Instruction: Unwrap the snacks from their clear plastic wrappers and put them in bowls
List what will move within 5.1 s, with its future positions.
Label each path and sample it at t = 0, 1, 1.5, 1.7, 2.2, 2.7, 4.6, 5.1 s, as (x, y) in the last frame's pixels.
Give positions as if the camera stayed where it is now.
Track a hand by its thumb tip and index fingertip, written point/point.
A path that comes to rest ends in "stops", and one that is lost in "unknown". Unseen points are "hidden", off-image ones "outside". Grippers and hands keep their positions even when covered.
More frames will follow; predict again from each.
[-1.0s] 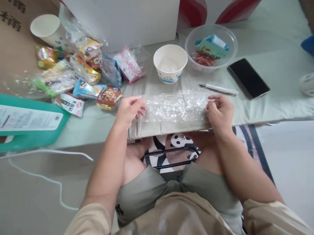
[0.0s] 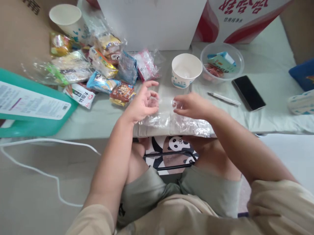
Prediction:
clear plastic wrapper: (169, 119) (181, 99) (172, 120) (168, 112) (172, 106) (178, 108) hidden hidden
pink wafer packets: (146, 65) (146, 65) (146, 65) (146, 65) (146, 65) (146, 65) (146, 65) (157, 69)
clear plastic wrapper: (149, 65) (149, 65) (149, 65) (149, 65) (149, 65) (149, 65) (149, 65) (156, 71)
left hand: (158, 107)/(155, 84) (168, 108)/(171, 105) (164, 98)/(160, 101) (161, 93)/(157, 94) (163, 102)/(165, 97) (163, 109)/(166, 101) (161, 58)/(154, 44) (159, 82)/(152, 62)
right hand: (176, 111)/(174, 107) (189, 109)/(185, 106) (187, 106)/(187, 97) (175, 106)/(177, 105) (185, 105)/(186, 103) (194, 103)/(195, 95) (199, 86)/(198, 87) (191, 90)/(190, 91)

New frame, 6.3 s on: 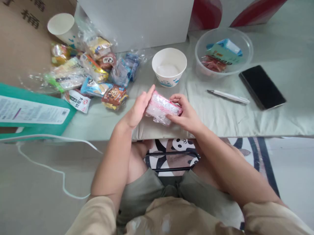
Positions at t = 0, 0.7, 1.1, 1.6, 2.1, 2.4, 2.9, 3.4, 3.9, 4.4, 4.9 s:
pink wafer packets: (163, 108) (169, 98) (170, 100) (167, 101) (168, 98) (167, 97) (144, 85) (169, 106) (172, 109) (177, 106) (176, 105)
clear plastic wrapper: (161, 110) (169, 98) (170, 100) (167, 101) (169, 98) (168, 97) (144, 84) (168, 104) (170, 108) (174, 106) (175, 102)
white utility knife: (228, 97) (228, 97) (226, 96) (177, 105) (176, 102) (175, 102) (179, 109) (212, 98) (223, 101) stops
left hand: (144, 92)/(157, 89) (166, 103)/(169, 97) (168, 102)/(170, 99) (170, 101)/(160, 89) (167, 106)/(167, 102) (166, 105)/(167, 103) (135, 86)/(132, 88) (160, 102)/(150, 91) (145, 102)/(142, 101) (148, 100)/(149, 96) (155, 104)/(155, 90)
right hand: (165, 116)/(170, 101) (183, 104)/(185, 102) (228, 101)/(228, 98) (176, 112)/(177, 114) (173, 107)/(177, 108) (175, 107)/(176, 117) (180, 112)/(180, 120) (213, 103)/(213, 98) (197, 107)/(192, 104) (199, 103)/(199, 99) (191, 108)/(189, 95)

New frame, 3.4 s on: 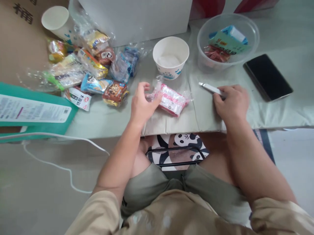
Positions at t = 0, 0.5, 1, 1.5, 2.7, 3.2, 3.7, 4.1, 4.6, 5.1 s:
pink wafer packets: (171, 100) (174, 103) (179, 100) (179, 99) (175, 98) (257, 43) (220, 44) (228, 46) stops
clear plastic wrapper: (170, 98) (173, 102) (176, 100) (177, 96) (168, 107) (169, 105) (172, 105) (172, 107) (169, 104) (184, 110)
white utility knife: (215, 90) (227, 92) stops
left hand: (162, 97)/(151, 85) (146, 96)/(143, 96) (149, 95)/(150, 91) (157, 99)/(156, 84) (151, 91)/(156, 93) (143, 91)/(144, 92) (146, 89)/(152, 90) (147, 90)/(146, 91) (160, 143)/(164, 129) (142, 105)/(144, 110)
right hand: (216, 95)/(216, 90) (200, 100)/(195, 97) (202, 96)/(201, 92) (194, 101)/(192, 87) (172, 111)/(172, 87) (237, 59)/(269, 29) (206, 56)/(219, 40) (203, 85)/(200, 64) (198, 120)/(196, 123) (232, 132)/(207, 96)

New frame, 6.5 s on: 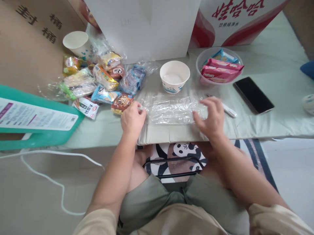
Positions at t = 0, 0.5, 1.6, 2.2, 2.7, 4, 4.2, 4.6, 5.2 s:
clear plastic wrapper: (173, 110) (168, 114) (184, 128) (183, 113) (184, 122) (193, 90) (169, 72) hidden hidden
light blue biscuit packets: (130, 82) (130, 82) (130, 82) (130, 82) (130, 82) (130, 82) (130, 82) (130, 82) (124, 76)
clear plastic wrapper: (130, 81) (130, 81) (130, 81) (130, 81) (130, 81) (130, 81) (130, 81) (130, 81) (125, 77)
left hand: (142, 110)/(142, 109) (168, 121)/(172, 114) (165, 110)/(164, 114) (175, 115)/(171, 113) (167, 113)/(167, 116) (164, 110)/(165, 110) (158, 105)/(159, 108) (156, 105)/(157, 108) (156, 111)/(156, 115)
right hand: (191, 114)/(193, 103) (184, 121)/(182, 120) (192, 110)/(192, 113) (192, 106)/(195, 97) (196, 111)/(192, 115) (185, 97)/(196, 99) (174, 77)/(173, 74) (137, 64)/(148, 73) (127, 81)/(128, 77)

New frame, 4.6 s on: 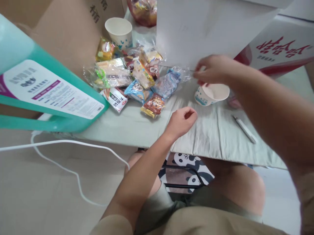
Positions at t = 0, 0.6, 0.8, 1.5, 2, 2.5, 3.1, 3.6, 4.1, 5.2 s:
white utility knife: (244, 129) (244, 129) (244, 129) (244, 129) (242, 121) (218, 115) (230, 121) (244, 121) stops
light blue biscuit packets: (165, 86) (164, 77) (173, 82) (220, 122) (208, 119) (201, 112) (196, 111) (204, 127) (211, 126) (199, 125)
clear plastic wrapper: (165, 85) (163, 78) (172, 83) (218, 130) (207, 118) (201, 111) (196, 110) (203, 126) (211, 125) (199, 119)
left hand: (196, 115)/(196, 118) (192, 120)/(193, 124) (193, 119)/(192, 124) (206, 133)/(210, 119) (218, 118)/(205, 110) (206, 111)/(196, 106) (197, 111)/(190, 107) (196, 122)/(197, 119) (194, 117)/(190, 111) (190, 106)/(189, 111)
right hand: (186, 71)/(192, 81) (167, 83)/(167, 79) (178, 87)/(175, 77) (233, 117)/(222, 112) (239, 122)/(239, 115) (225, 123)/(216, 128) (234, 126)/(230, 123) (216, 139)/(209, 137) (230, 133)/(227, 123) (203, 129)/(198, 119)

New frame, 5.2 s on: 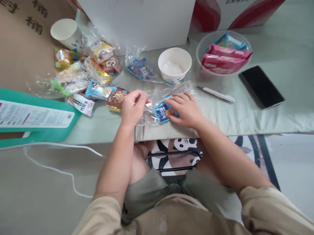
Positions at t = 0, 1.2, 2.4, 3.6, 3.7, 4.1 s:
light blue biscuit packets: (166, 111) (168, 111) (194, 108) (223, 40) stops
clear plastic wrapper: (164, 104) (160, 118) (169, 110) (171, 115) stops
left hand: (146, 94)/(147, 99) (151, 93)/(150, 101) (143, 88)/(144, 94) (159, 97)/(156, 91) (158, 105)/(154, 91) (161, 112)/(159, 107)
right hand: (170, 113)/(164, 104) (171, 116)/(174, 98) (198, 106)/(198, 106) (193, 120)/(187, 110) (185, 135)/(177, 121) (186, 138)/(176, 127)

